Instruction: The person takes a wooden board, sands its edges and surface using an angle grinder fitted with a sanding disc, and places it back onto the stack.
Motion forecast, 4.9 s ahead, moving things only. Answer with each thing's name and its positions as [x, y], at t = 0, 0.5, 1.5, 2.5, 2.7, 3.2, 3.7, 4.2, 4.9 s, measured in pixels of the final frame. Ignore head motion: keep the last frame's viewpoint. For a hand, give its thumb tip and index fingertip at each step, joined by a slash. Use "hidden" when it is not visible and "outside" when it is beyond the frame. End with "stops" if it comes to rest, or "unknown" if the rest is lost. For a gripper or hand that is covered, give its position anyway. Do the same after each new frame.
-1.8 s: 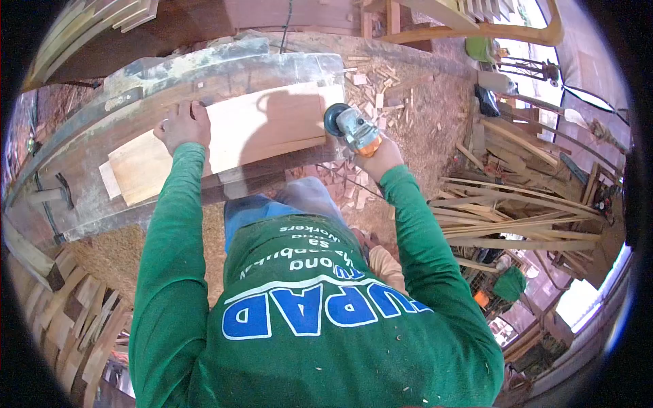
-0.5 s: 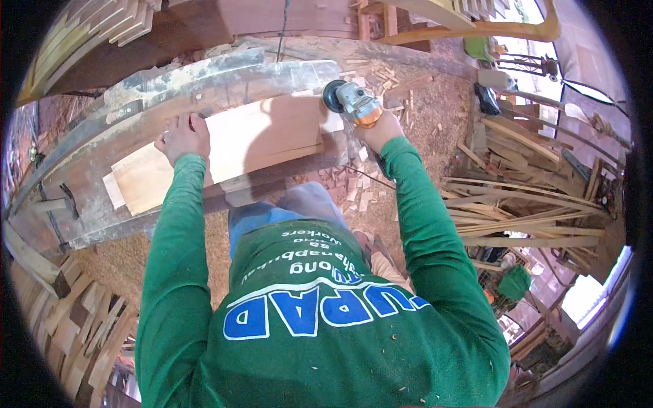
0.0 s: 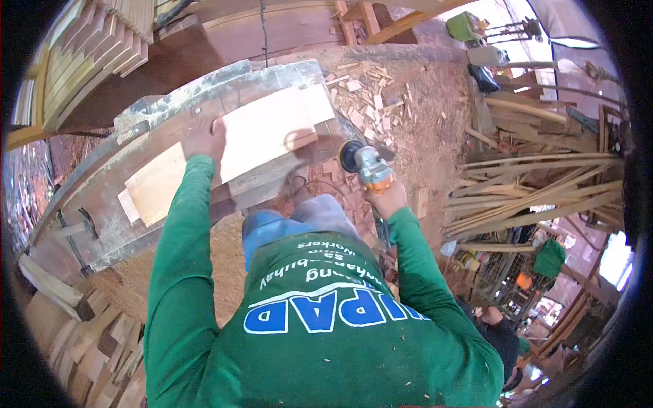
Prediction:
pale curved wooden board with tenons: [227, 150] [242, 181] [241, 146] [233, 151] stops
orange and silver angle grinder: [369, 166] [404, 194] [403, 196] [363, 142] [362, 124] [363, 153] [357, 134] [357, 141] [363, 152]
left hand: [220, 120]/[212, 121] [288, 218]/[292, 177] [266, 141]/[252, 114] [224, 122]/[214, 123] stops
right hand: [364, 191]/[369, 182] [392, 217]/[399, 211] [390, 220]/[396, 211] [360, 169]/[370, 156] [358, 153]/[367, 142] [361, 179]/[369, 165] [357, 159]/[365, 147] [358, 167]/[363, 153] [360, 178]/[368, 167]

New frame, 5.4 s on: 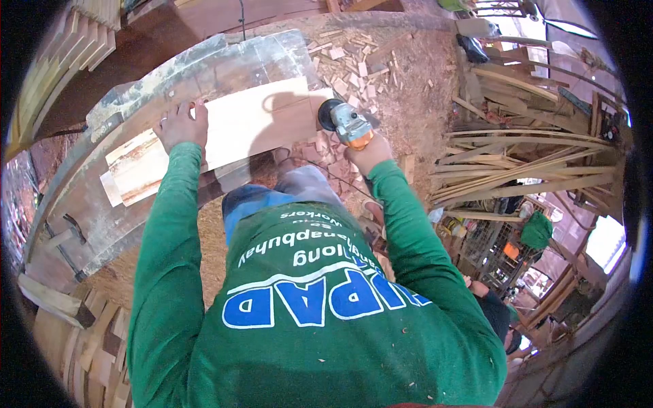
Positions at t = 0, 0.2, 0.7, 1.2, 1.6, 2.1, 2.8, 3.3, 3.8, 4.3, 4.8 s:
pale curved wooden board with tenons: [211, 134] [211, 133] [209, 134] [210, 134] [212, 132] [235, 132] [229, 132] [221, 154] [231, 161] [227, 141] [210, 121]
orange and silver angle grinder: [348, 123] [347, 111] [348, 115] [350, 99] [347, 116] [399, 164] [402, 172] [392, 152] [391, 153] [383, 159] [375, 146]
left hand: [200, 103]/[188, 106] [200, 104]/[189, 107] [199, 104]/[189, 107] [199, 104]/[189, 107] [200, 104]/[189, 105] [292, 94]/[283, 77] [329, 81]/[324, 63] [264, 138]/[250, 101] [256, 169]/[253, 137] [262, 133]/[247, 88] [245, 94]/[223, 73]
right hand: [346, 150]/[356, 140] [343, 138]/[352, 126] [343, 144]/[353, 128] [350, 128]/[358, 115] [350, 144]/[356, 128] [387, 184]/[392, 178] [390, 190]/[396, 182] [384, 174]/[391, 166] [381, 176]/[386, 168] [376, 179]/[379, 171] [367, 173]/[373, 164]

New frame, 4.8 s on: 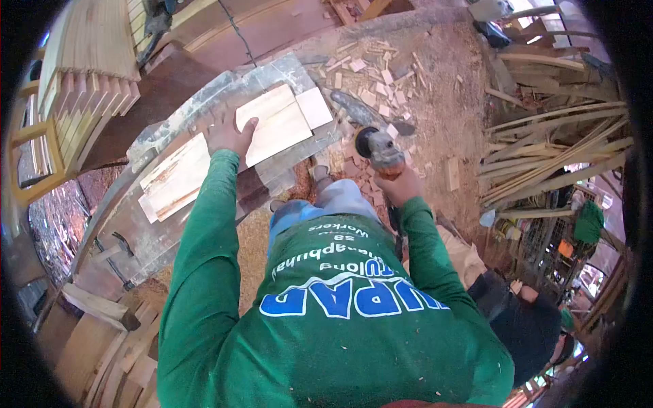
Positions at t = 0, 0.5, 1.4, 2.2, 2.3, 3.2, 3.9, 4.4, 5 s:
pale curved wooden board with tenons: [227, 148] [225, 147] [227, 145] [232, 143] [235, 140] [190, 150] [204, 150] [226, 157] [237, 157]
orange and silver angle grinder: [382, 151] [343, 120] [331, 104] [355, 130] [385, 147] [429, 164] [393, 146] [412, 181] [372, 131]
left hand: [253, 121]/[231, 105] [253, 118]/[233, 109] [252, 118]/[234, 106] [253, 118]/[234, 107] [258, 115]/[240, 104] [228, 56]/[235, 37] [113, 242]/[115, 234] [123, 199]/[120, 198] [260, 120]/[250, 118]
right hand: [375, 179]/[383, 169] [342, 150]/[356, 134] [338, 129]/[351, 117] [366, 155]/[374, 141] [385, 171]/[392, 156] [419, 182]/[425, 175] [385, 175]/[397, 163] [397, 207]/[410, 198] [365, 160]/[371, 150]

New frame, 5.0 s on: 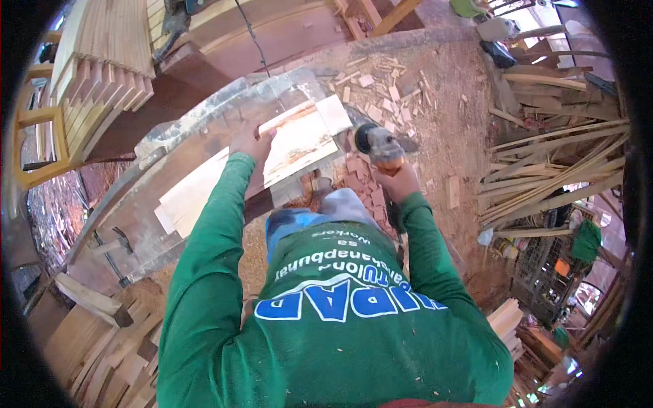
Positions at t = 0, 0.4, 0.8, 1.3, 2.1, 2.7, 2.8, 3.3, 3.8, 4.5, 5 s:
orange and silver angle grinder: [381, 147] [365, 133] [354, 112] [364, 139] [357, 129] [346, 107] [352, 118] [352, 117] [362, 137] [361, 137] [349, 110]
right hand: [373, 174]/[379, 165] [367, 159]/[379, 146] [364, 136]/[373, 126] [380, 164]/[387, 147] [374, 152]/[380, 136] [362, 129]/[367, 119] [368, 139]/[372, 127] [367, 138]/[374, 127] [378, 160]/[385, 144] [375, 159]/[379, 143] [366, 131]/[371, 120]

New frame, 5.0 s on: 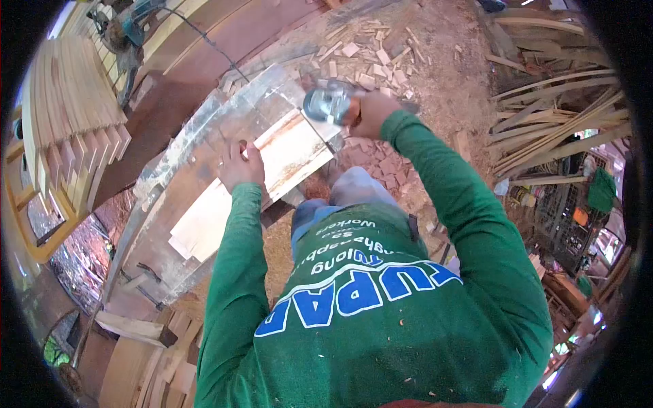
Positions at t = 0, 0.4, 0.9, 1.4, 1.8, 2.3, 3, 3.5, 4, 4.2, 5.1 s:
pale curved wooden board with tenons: [248, 180] [249, 180] [247, 181] [247, 181] [249, 180] [257, 182] [260, 198] [246, 201] [238, 174] [249, 174] [245, 169]
orange and silver angle grinder: [332, 107] [352, 129] [348, 127] [347, 120] [342, 116] [424, 179] [427, 166] [426, 173] [431, 182] [420, 168] [361, 124]
left hand: [251, 146]/[242, 149] [251, 146]/[243, 149] [251, 146]/[244, 148] [252, 146]/[244, 147] [251, 146]/[243, 147] [345, 129]/[329, 98] [310, 190]/[321, 165] [307, 189]/[307, 148] [250, 172]/[221, 146] [257, 166]/[236, 150] [231, 143]/[227, 144]
right hand: [355, 129]/[358, 112] [366, 156]/[376, 137] [364, 153]/[374, 134] [361, 148]/[373, 128] [356, 143]/[363, 130] [415, 201]/[423, 189] [418, 191]/[423, 178] [416, 199]/[421, 188] [423, 205]/[428, 197] [413, 196]/[420, 183] [364, 154]/[375, 140]

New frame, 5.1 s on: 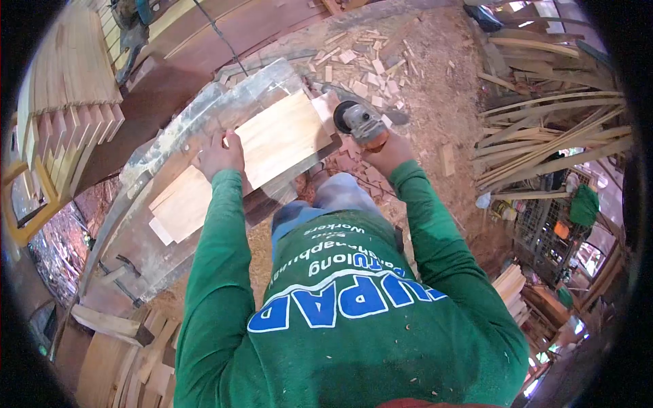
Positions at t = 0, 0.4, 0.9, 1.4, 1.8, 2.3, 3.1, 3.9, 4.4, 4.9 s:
orange and silver angle grinder: [362, 124] [348, 103] [360, 131] [347, 104] [356, 119] [355, 122] [357, 131] [341, 103] [350, 118] [364, 128]
right hand: [363, 154]/[374, 141] [354, 133]/[362, 120] [372, 155]/[381, 140] [364, 132]/[370, 114] [369, 146]/[376, 132] [371, 149]/[377, 128] [372, 157]/[378, 137] [349, 133]/[359, 120] [356, 149]/[369, 135] [366, 158]/[376, 145]

